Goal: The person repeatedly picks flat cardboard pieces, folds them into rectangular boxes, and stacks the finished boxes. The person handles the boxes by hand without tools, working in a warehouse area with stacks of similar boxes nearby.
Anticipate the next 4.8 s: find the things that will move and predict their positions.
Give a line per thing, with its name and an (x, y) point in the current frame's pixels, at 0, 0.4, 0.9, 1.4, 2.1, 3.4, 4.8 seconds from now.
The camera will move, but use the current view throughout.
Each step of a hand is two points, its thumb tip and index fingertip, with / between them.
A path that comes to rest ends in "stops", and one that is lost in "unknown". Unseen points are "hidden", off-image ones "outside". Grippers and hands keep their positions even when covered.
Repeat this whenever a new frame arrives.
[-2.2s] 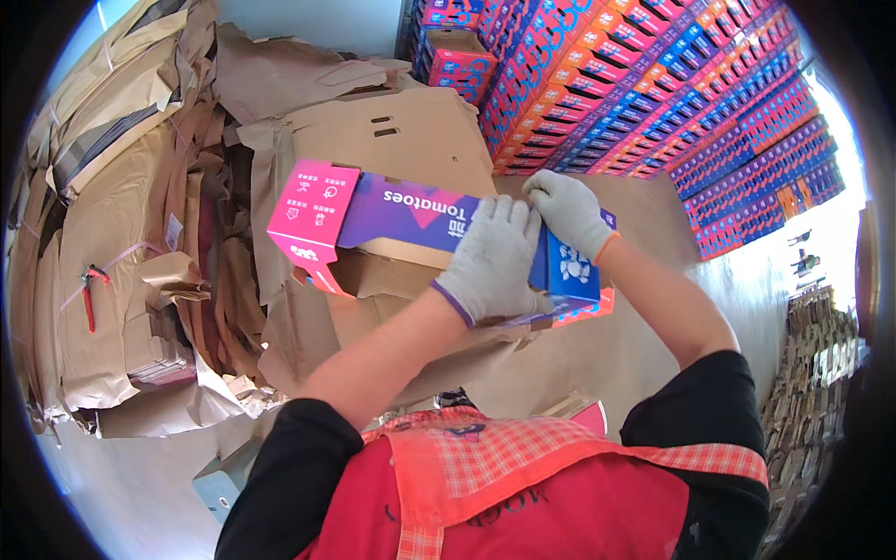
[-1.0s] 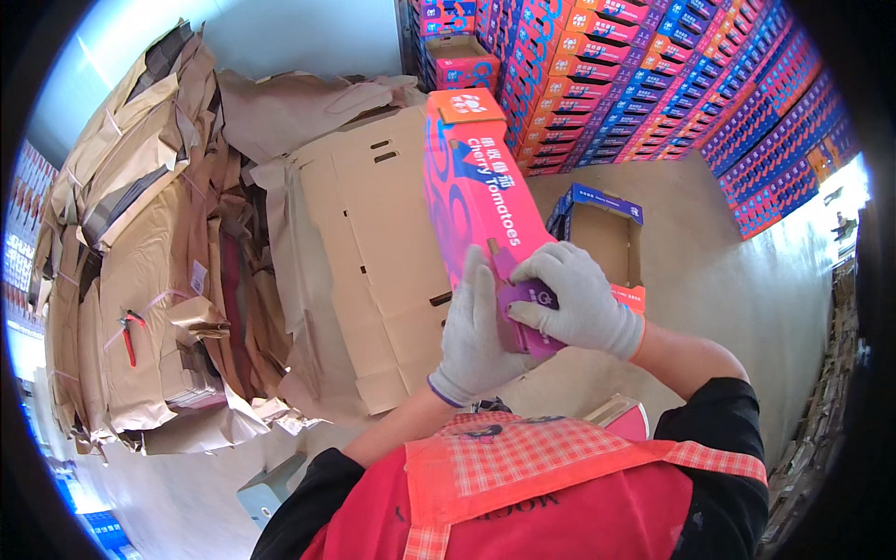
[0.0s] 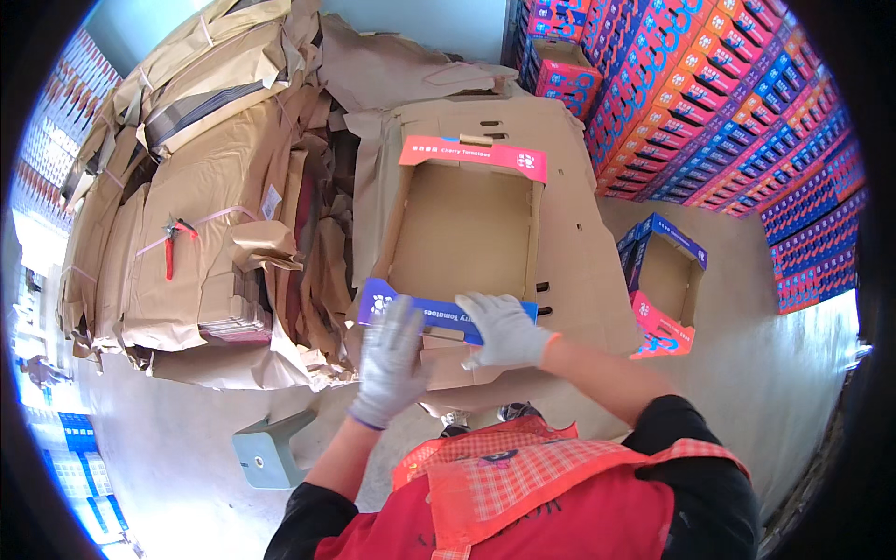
cherry tomato cardboard box: (462, 235) (550, 243) (682, 277) (672, 276) (686, 268) stops
cherry tomato cardboard box: (563, 238) (563, 238) (563, 238) (563, 238) (550, 216) (630, 231) (696, 237)
left hand: (421, 353)/(416, 309) (540, 387)/(557, 357) (640, 377)/(643, 363) (643, 377)/(648, 365) (392, 254)/(371, 252) (469, 329)/(443, 330) (608, 355)/(583, 301)
right hand: (468, 345)/(460, 291) (552, 343)/(549, 302) (684, 350)/(691, 315) (663, 347)/(668, 316) (579, 252)/(600, 234) (615, 302)/(615, 290) (574, 235)/(575, 197)

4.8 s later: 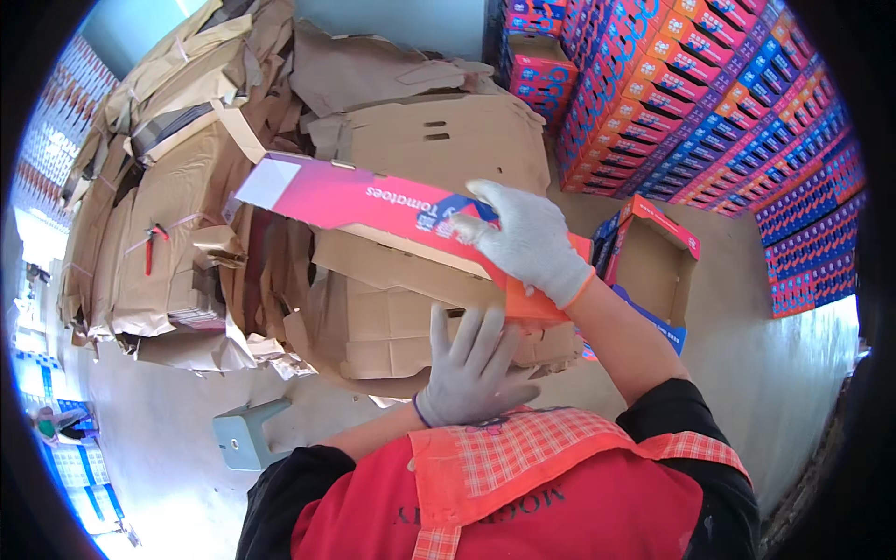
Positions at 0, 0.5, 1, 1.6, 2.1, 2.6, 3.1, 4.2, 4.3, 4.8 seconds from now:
cherry tomato cardboard box: (413, 245) (400, 241) (399, 245) (429, 240) (511, 190) (490, 189) (433, 233) (463, 260) (464, 258) (493, 209)
left hand: (521, 361)/(489, 303) (527, 310)/(492, 229) (509, 268)/(475, 189) (449, 363)/(425, 294) (575, 329)/(516, 233) (556, 336)/(506, 253) (424, 350)/(437, 314) (394, 346)/(399, 315) (397, 316)/(387, 288) (472, 323)/(484, 320)
right hand: (464, 236)/(476, 196) (563, 225)/(568, 212) (484, 249)/(485, 210) (522, 285)/(520, 284) (541, 272)/(555, 255) (468, 168)/(464, 145) (520, 235)/(520, 231) (548, 329)/(546, 294) (537, 301)/(549, 266) (567, 230)/(547, 169)

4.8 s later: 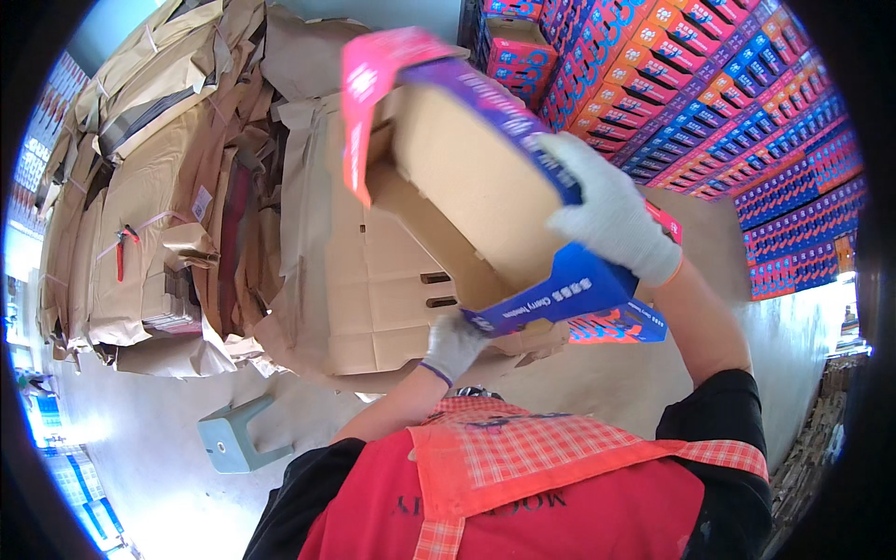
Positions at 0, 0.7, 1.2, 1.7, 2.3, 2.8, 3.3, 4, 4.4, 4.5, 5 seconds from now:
cherry tomato cardboard box: (476, 196) (420, 248) (416, 253) (403, 229) (509, 213) (473, 205) (384, 241) (665, 265) (655, 254) stops
left hand: (454, 312)/(467, 309) (521, 306)/(494, 224) (510, 258)/(466, 171) (399, 395)/(335, 303) (557, 358)/(493, 258) (516, 368)/(481, 282) (339, 376)/(317, 346) (612, 360)/(616, 348) (621, 356)/(625, 334) (625, 358)/(627, 337) (638, 386)/(647, 364)
right hand: (557, 219)/(536, 155) (556, 214)/(569, 199) (484, 227)/(487, 202) (510, 244)/(502, 232) (522, 311)/(545, 296) (404, 278)/(394, 254) (382, 357)/(369, 310) (660, 344)/(674, 301) (657, 328)/(668, 290) (658, 331)/(669, 293) (650, 331)/(660, 294)

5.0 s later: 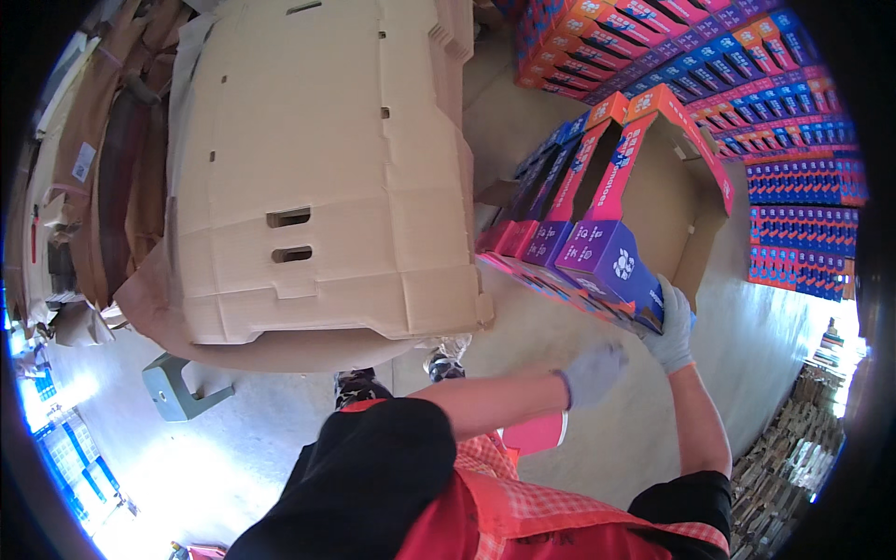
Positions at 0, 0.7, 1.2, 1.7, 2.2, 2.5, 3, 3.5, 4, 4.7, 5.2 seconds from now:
cherry tomato cardboard box: (658, 217) (678, 212) stops
cherry tomato cardboard box: (301, 140) (286, 133) (272, 141) (269, 152) (247, 284) (238, 182) (223, 100) (52, 248) (109, 200) (53, 242) (186, 89)
left hand: (601, 391)/(620, 362) (207, 195)/(212, 191) (266, 206)/(245, 171) (223, 288)/(218, 272) (263, 433)/(264, 414) (222, 285)/(206, 242) (324, 274)/(338, 268) (323, 315)/(240, 131) (338, 279)/(269, 112) (121, 109)/(149, 48) (214, 411)/(129, 324)
right hand: (633, 319)/(657, 272) (450, 159)/(501, 138) (354, 235)/(387, 190) (431, 278)/(417, 260) (395, 452)/(371, 427) (400, 263)/(420, 193) (380, 224)/(372, 17) (259, 42)/outside (326, 48)/(366, 37) (189, 70)/(205, 13) (448, 63)/(426, 19)

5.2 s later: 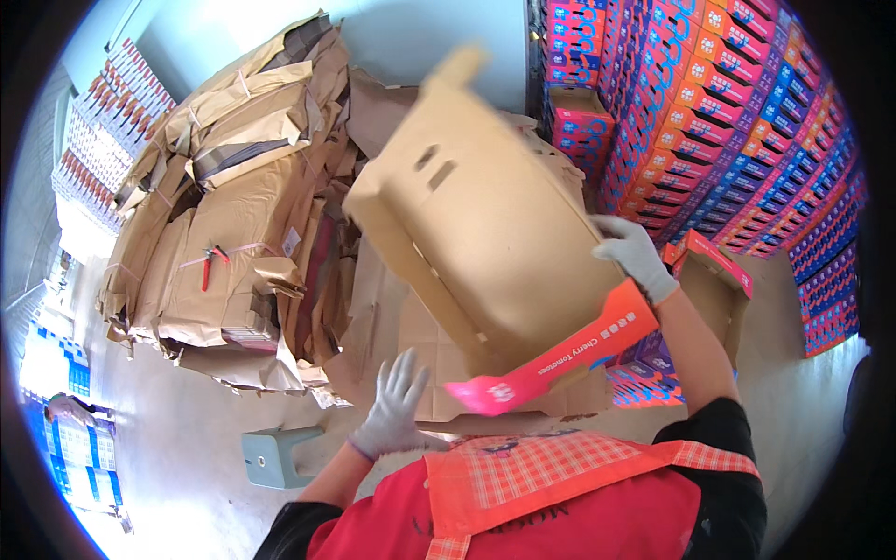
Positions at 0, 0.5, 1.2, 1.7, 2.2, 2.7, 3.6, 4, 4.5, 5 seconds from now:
cherry tomato cardboard box: (483, 245) (545, 246) (524, 240) (498, 268) (468, 280) (465, 283) (467, 279) (467, 281) (464, 292) (434, 306)
left hand: (455, 427)/(437, 356) (576, 377)/(579, 311) (585, 383)/(554, 307) (507, 344)/(546, 289) (553, 330)/(597, 259) (577, 336)/(616, 278) (580, 336)/(627, 275) (583, 336)/(622, 272) (595, 359)/(614, 294) (556, 421)/(586, 364)
right hand: (598, 256)/(585, 231) (610, 271)/(605, 258) (495, 305)/(484, 287) (534, 382)/(542, 378) (620, 294)/(615, 277) (609, 347)/(602, 328) (625, 334)/(614, 326) (625, 336)/(636, 323) (596, 325)/(612, 322) (473, 317)/(485, 294)

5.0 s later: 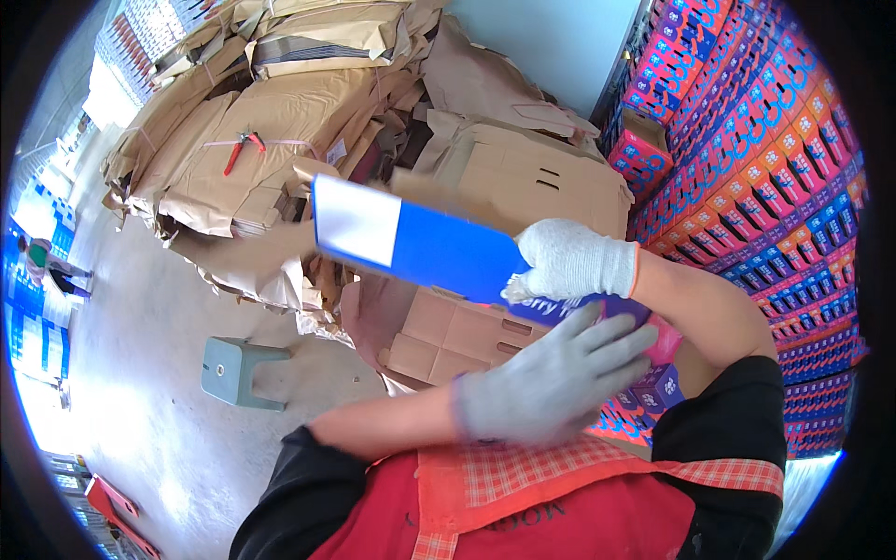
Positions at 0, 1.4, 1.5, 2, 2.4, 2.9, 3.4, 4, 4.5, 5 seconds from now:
cherry tomato cardboard box: (483, 266) (532, 301) (535, 288) (571, 252) (527, 282) (534, 276) (535, 272) (606, 273) (614, 265) (515, 250)
left hand: (583, 419)/(631, 372) (441, 378)/(453, 361) (456, 318)/(452, 291) (518, 354)/(527, 359) (588, 373)/(600, 306) (592, 363)/(599, 288) (544, 277)/(554, 228) (571, 398)/(605, 338) (604, 414)/(601, 319) (410, 339)/(410, 304)
right hand: (521, 290)/(536, 272) (572, 403)/(575, 371) (575, 349)/(598, 322) (623, 307)/(630, 246) (635, 265)/(656, 253) (622, 282)/(634, 292) (569, 290)/(574, 244) (647, 305)/(644, 296) (596, 327)/(605, 322) (475, 327)/(488, 280)

